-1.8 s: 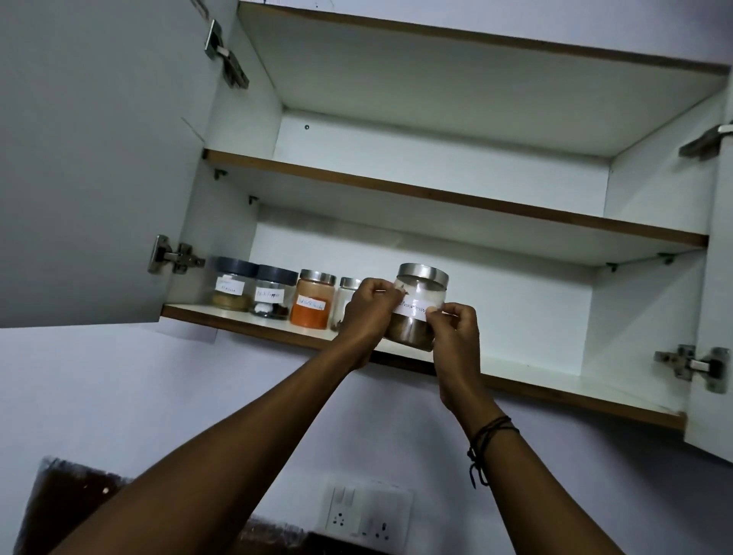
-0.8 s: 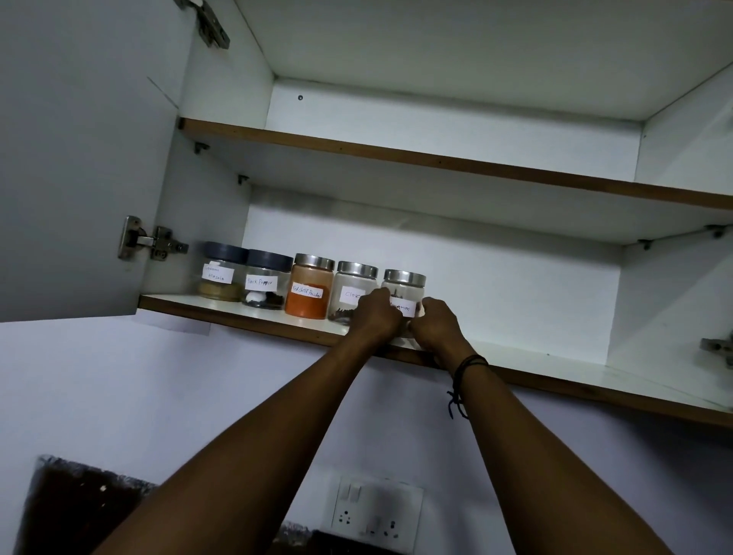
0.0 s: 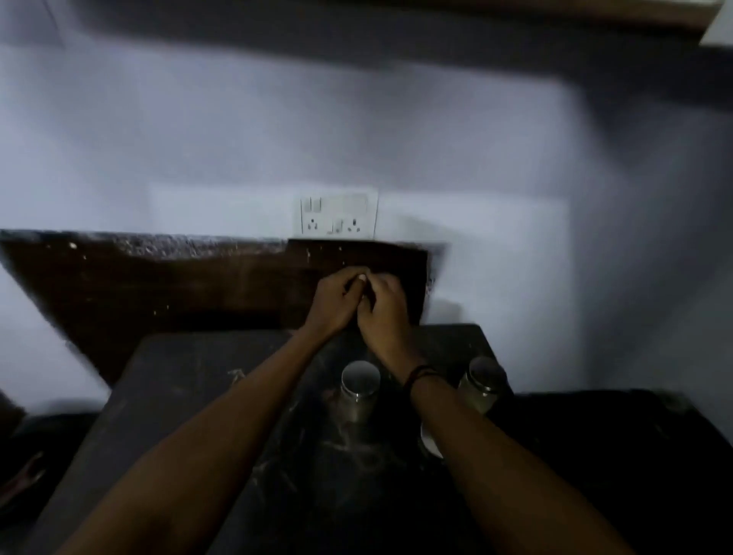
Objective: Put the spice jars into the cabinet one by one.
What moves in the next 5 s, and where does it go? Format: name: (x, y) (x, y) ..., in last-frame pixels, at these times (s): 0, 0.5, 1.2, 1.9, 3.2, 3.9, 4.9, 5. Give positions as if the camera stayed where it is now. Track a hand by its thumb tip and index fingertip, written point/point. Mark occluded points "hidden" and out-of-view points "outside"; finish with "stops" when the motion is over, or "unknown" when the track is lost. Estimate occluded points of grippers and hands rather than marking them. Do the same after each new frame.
steel-lidded jar of cinnamon sticks: (359, 390) (361, 385) (359, 372) (364, 391) outside outside outside outside
left hand: (359, 280)/(371, 275) (358, 372)/(360, 371) (334, 357)/(343, 370) (352, 356)/(371, 366) outside outside (479, 51)/(477, 28) (481, 143)/(481, 127)
right hand: (363, 297)/(363, 276) (345, 411)/(359, 375) (367, 369)/(380, 343) (386, 366)/(372, 360) outside outside (489, 85)/(503, 49) (484, 175)/(499, 141)

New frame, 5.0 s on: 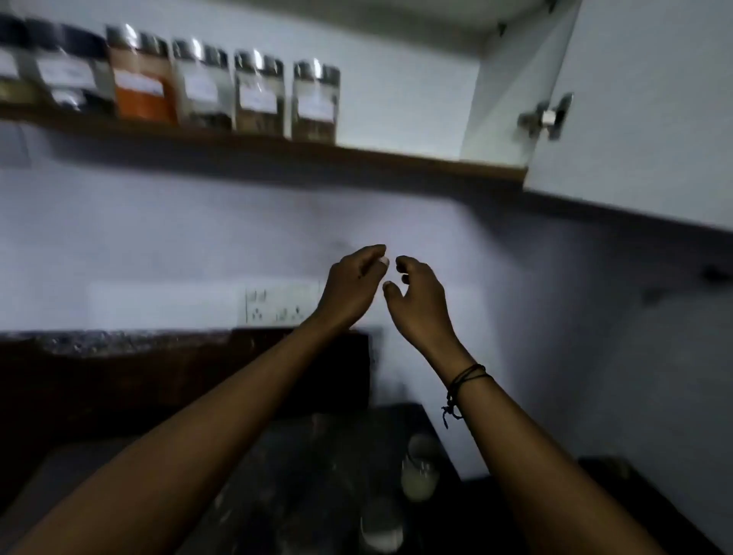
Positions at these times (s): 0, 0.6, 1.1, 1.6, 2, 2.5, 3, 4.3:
steel-lidded black pepper jar: (381, 526) (382, 551) (386, 532) (362, 524) (352, 459) (368, 255) (381, 123) (375, 105)
left hand: (382, 259)/(384, 247) (376, 534)/(378, 531) (358, 508)/(364, 528) (365, 491)/(365, 498) (352, 433)/(352, 439) (347, 234)/(355, 237) (363, 94)/(361, 108) (382, 121)/(380, 114)
right hand: (388, 281)/(398, 256) outside/(399, 536) (386, 537)/(413, 507) (391, 493)/(375, 489) (370, 450)/(356, 434) (396, 250)/(392, 246) (402, 136)/(404, 112) (384, 138)/(385, 134)

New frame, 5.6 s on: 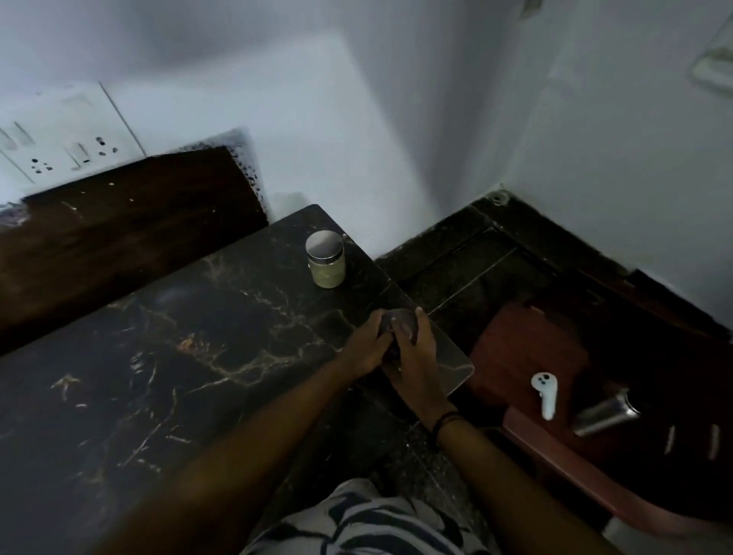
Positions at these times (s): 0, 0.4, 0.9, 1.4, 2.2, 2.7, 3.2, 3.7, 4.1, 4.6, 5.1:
grey-lidded coriander powder jar: (397, 333) (385, 333) (329, 327) (289, 311) outside hidden outside outside outside stops
left hand: (394, 328)/(395, 315) (357, 298)/(362, 311) (313, 294)/(334, 297) (259, 280)/(290, 282) outside unknown
right hand: (384, 358)/(395, 320) (390, 339)/(419, 307) (357, 299)/(335, 299) (320, 278)/(293, 283) outside unknown

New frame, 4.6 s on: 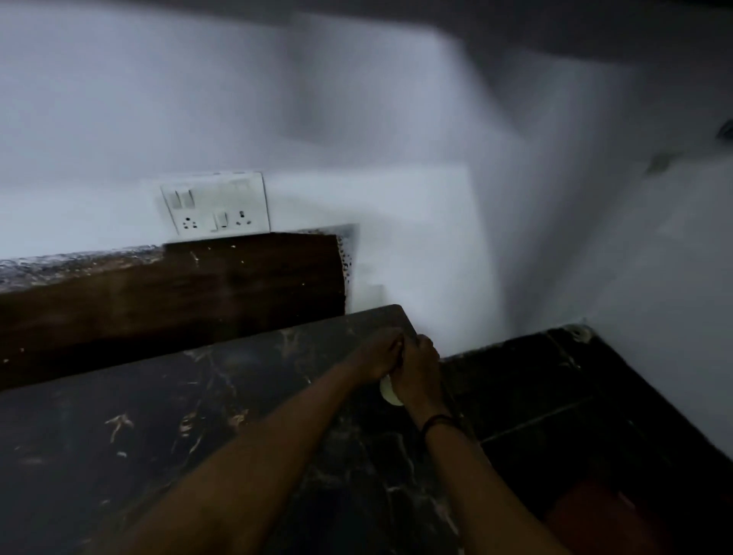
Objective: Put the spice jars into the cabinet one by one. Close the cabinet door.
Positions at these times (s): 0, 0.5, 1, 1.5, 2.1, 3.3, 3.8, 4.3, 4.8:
steel-lidded jar of green fennel: (392, 383) (405, 372) (406, 367) (403, 375) (495, 107) outside outside outside outside
left hand: (396, 346)/(402, 347) (401, 358)/(403, 353) (401, 327)/(415, 345) (392, 330)/(419, 349) (455, 17)/(444, 45) outside outside outside unknown
right hand: (398, 357)/(399, 345) (388, 377)/(407, 353) (431, 341)/(418, 337) (423, 347)/(421, 344) (510, 99)/outside outside outside outside unknown

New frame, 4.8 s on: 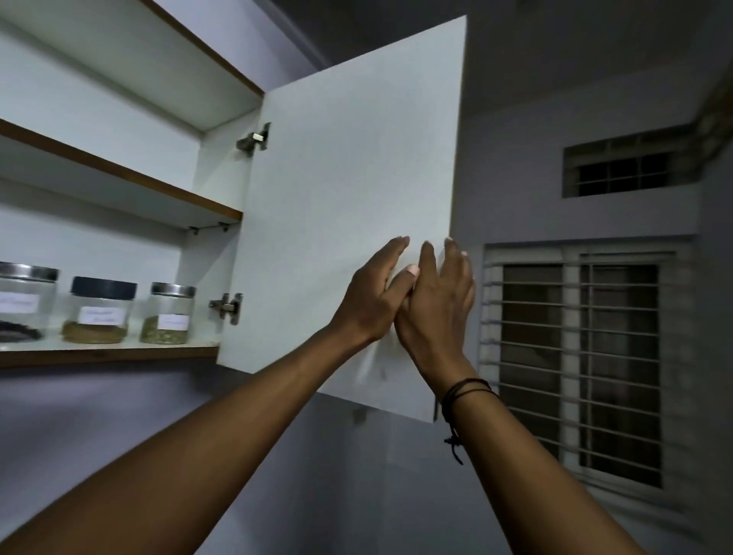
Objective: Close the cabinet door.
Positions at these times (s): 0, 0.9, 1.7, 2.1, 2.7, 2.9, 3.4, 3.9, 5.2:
right wooden cabinet door: (349, 229) (313, 206) (120, 192) (106, 189) (22, 159) stops
left hand: (411, 267)/(408, 238) (338, 225)/(316, 170) outside outside outside unknown
right hand: (407, 272)/(430, 242) (333, 248)/(327, 236) outside outside outside unknown

